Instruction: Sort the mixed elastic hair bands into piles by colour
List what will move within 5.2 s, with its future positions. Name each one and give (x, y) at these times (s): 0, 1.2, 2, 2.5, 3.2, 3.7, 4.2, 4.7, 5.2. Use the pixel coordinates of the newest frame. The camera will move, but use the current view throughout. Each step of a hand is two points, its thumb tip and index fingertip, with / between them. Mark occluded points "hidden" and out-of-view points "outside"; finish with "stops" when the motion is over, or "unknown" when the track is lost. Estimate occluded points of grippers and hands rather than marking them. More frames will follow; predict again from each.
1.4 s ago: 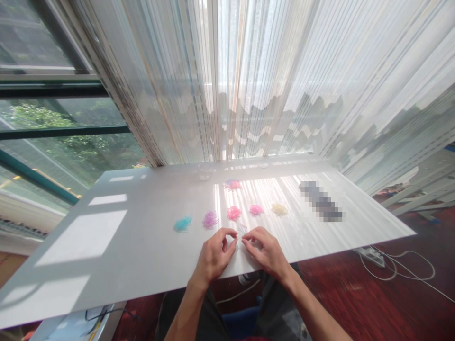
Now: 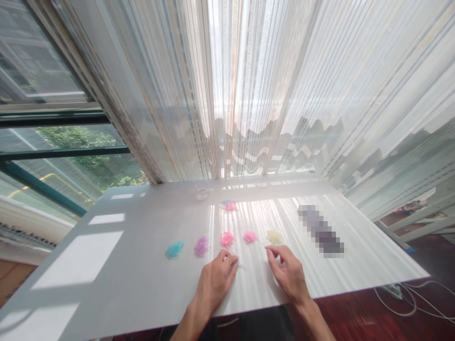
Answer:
teal hair band: hidden hidden hidden (237, 263) (207, 250) (169, 249) hidden hidden hidden
left hand: (232, 264)/(237, 262) (235, 266)/(235, 263) (234, 266)/(237, 260) (235, 269)/(237, 263) (200, 257)/(203, 257) (166, 251)/(169, 250) (218, 275)/(221, 268) (231, 267)/(234, 267) (231, 268)/(234, 268)
right hand: (268, 251)/(265, 251) (243, 262)/(241, 264) (247, 258)/(243, 258) (240, 262)/(239, 262) (240, 262)/(238, 265) (238, 263)/(237, 265) (250, 259)/(245, 257) (242, 268)/(237, 260) (241, 267)/(236, 266)

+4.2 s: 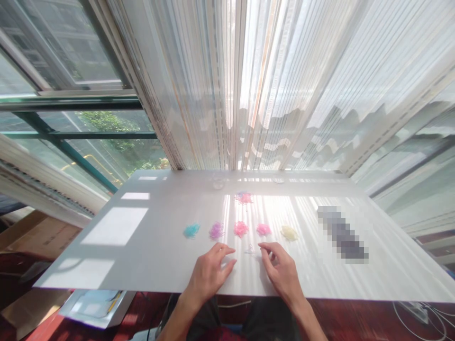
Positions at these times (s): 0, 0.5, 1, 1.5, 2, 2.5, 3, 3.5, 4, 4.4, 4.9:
teal hair band: hidden hidden hidden (250, 252) (248, 253) (185, 229) hidden hidden hidden hidden hidden
left hand: (231, 259)/(234, 253) (243, 253)/(246, 255) (243, 255)/(247, 255) (247, 255)/(249, 255) (244, 257)/(246, 258) (180, 232)/(181, 232) (196, 237)/(198, 236) (242, 253)/(244, 255) (245, 255)/(247, 251) (241, 253)/(245, 254) (242, 255)/(246, 257)
right hand: (263, 249)/(258, 246) (254, 256)/(250, 248) (253, 255)/(249, 254) (255, 257)/(251, 256) (253, 258)/(249, 256) (255, 255)/(251, 258) (258, 251)/(254, 253) (254, 255)/(251, 252) (252, 252)/(250, 254) (253, 256)/(250, 249) (253, 257)/(249, 253)

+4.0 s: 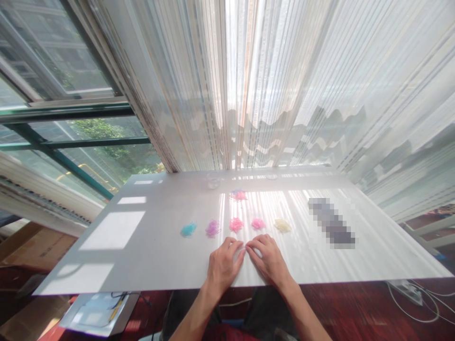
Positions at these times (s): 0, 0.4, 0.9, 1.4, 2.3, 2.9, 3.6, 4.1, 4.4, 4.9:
light purple hair band: hidden hidden hidden hidden (248, 241) (247, 243) (261, 223) stops
right hand: (247, 246)/(245, 249) (248, 250)/(245, 244) (248, 250)/(244, 247) (252, 242)/(250, 243) (253, 244)/(249, 242) (251, 246)/(247, 244) (263, 223)/(262, 226) stops

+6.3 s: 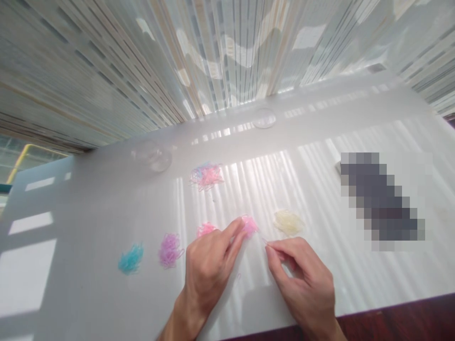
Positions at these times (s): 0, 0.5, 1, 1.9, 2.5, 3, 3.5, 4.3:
light purple hair band: (264, 241) (263, 240) (261, 241) (264, 237) (157, 261) hidden hidden hidden
purple hair band: (245, 223) (243, 228) (229, 240) (160, 260) hidden hidden hidden hidden
left hand: (240, 234)/(241, 223) (239, 238)/(236, 229) (221, 244)/(217, 240) (155, 267)/(149, 262) (136, 281)/(134, 266) (150, 265)/(154, 241) (160, 293)/(165, 272) (209, 287)/(218, 285)
right hand: (272, 246)/(269, 251) (271, 249)/(267, 250) (268, 246)/(266, 248) (263, 244)/(270, 244) (165, 262)/(161, 265) (182, 258)/(186, 252) (242, 293)/(239, 274) (235, 285)/(232, 281)

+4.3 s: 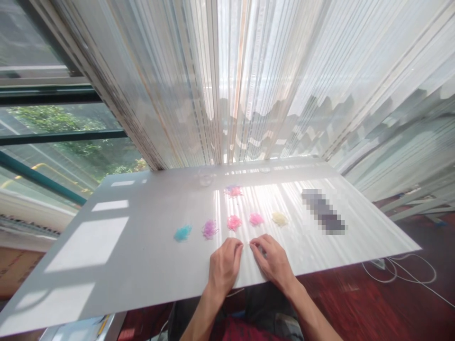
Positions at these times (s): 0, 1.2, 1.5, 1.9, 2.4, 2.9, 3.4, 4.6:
yellow hair band: (248, 243) (283, 222) (288, 220) (289, 219) hidden hidden hidden hidden
left hand: (237, 246)/(241, 249) (241, 251)/(243, 249) (241, 250)/(244, 251) (242, 247)/(245, 244) (244, 246)/(247, 247) (245, 245)/(247, 241) stops
right hand: (253, 245)/(250, 247) (286, 225)/(283, 225) (292, 220)/(289, 220) (294, 221)/(289, 220) (255, 245)/(251, 241) (254, 243)/(251, 242) (255, 244)/(251, 239) (258, 240)/(254, 240)

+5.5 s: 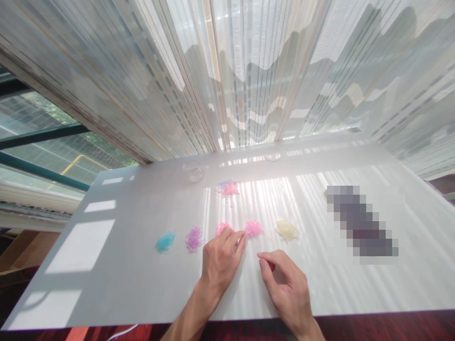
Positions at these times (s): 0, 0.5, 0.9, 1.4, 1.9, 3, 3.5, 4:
purple hair band: (247, 232) (218, 236) (190, 243) (186, 247) hidden hidden hidden hidden
left hand: (241, 234)/(244, 236) (212, 238)/(215, 239) (185, 247)/(189, 246) (178, 252)/(186, 247) (169, 257)/(176, 249) unknown
right hand: (265, 260)/(257, 260) (260, 259)/(255, 261) (256, 259)/(254, 259) (255, 258)/(255, 256) (251, 260)/(252, 255) (262, 258)/(257, 251) stops

